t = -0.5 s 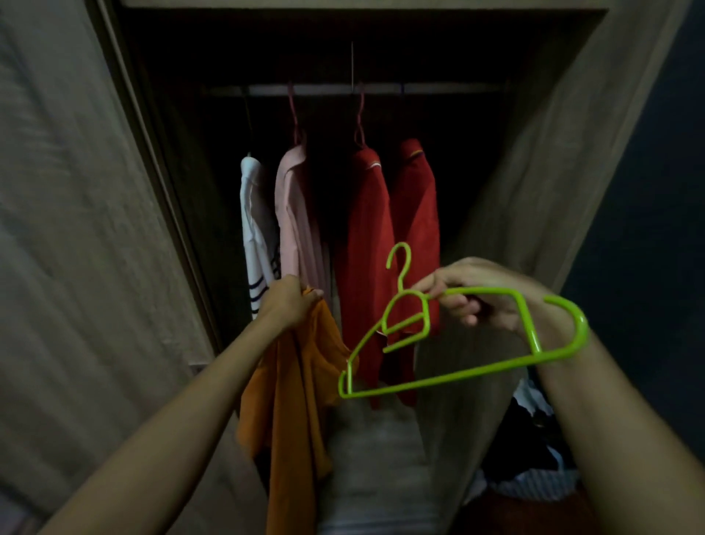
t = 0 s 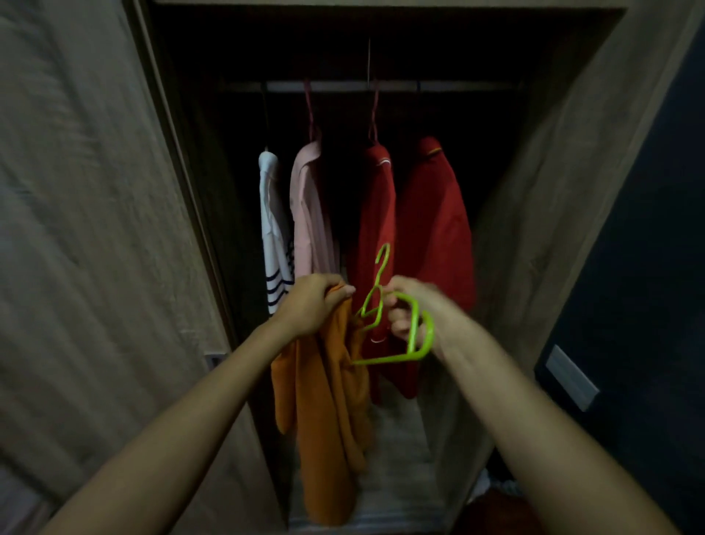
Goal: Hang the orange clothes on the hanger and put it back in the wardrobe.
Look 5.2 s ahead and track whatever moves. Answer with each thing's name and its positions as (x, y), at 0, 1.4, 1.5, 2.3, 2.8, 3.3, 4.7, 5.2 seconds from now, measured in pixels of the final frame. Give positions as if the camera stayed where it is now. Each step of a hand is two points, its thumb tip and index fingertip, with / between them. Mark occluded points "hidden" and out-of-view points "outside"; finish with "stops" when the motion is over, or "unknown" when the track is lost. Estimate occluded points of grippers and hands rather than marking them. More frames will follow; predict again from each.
orange shirt: (323, 397) (384, 368) (390, 370) (455, 396) (511, 370) (504, 264) (463, 270) (489, 284)
lime green plastic hanger: (380, 314) (420, 259) (422, 259) (499, 259) (535, 237) (518, 119) (473, 140) (473, 140)
left hand: (352, 286)/(343, 301) (319, 300)/(327, 297) (329, 299)/(335, 300) (411, 247)/(418, 217) (480, 205)/(498, 164) (474, 185)/(471, 163) (452, 199)/(449, 159) (428, 249)/(446, 196)
right hand: (381, 292)/(385, 295) (392, 271)/(389, 267) (390, 276)/(384, 270) (480, 284)/(489, 258) (539, 261)/(539, 241) (516, 136)/(506, 138) (480, 218)/(504, 171) (478, 249)/(504, 211)

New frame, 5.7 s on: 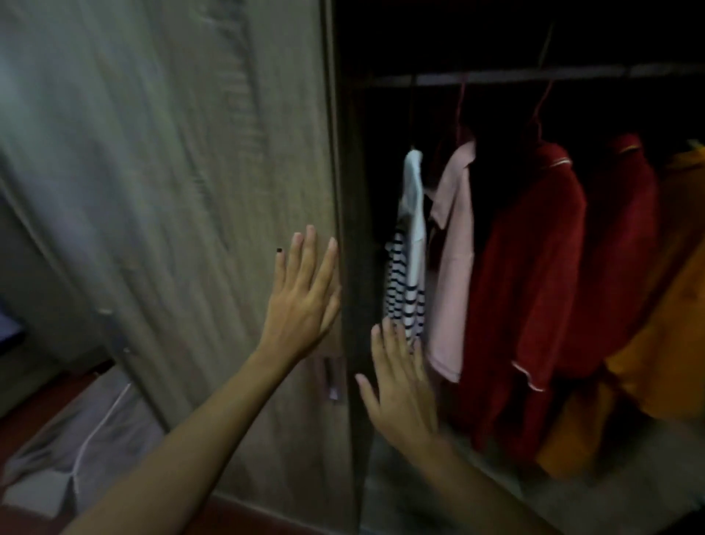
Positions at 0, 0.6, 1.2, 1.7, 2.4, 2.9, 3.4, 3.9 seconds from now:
wooden sliding wardrobe door: (209, 221) (206, 235) (275, 243) (355, 253) (541, 271) (617, 282) (648, 292) (644, 304)
left hand: (336, 285)/(331, 239) (293, 316)/(268, 267) (336, 324)/(310, 272) (419, 343)/(406, 291) (565, 381)/(577, 325) (647, 395)/(661, 336) (674, 400)/(692, 340) (679, 402)/(693, 341)
right hand: (361, 376)/(379, 328) (305, 396)/(325, 357) (338, 394)/(359, 361) (398, 406)/(439, 380) (536, 445)/(588, 407) (602, 455)/(660, 421) (623, 456)/(679, 425) (632, 464)/(685, 432)

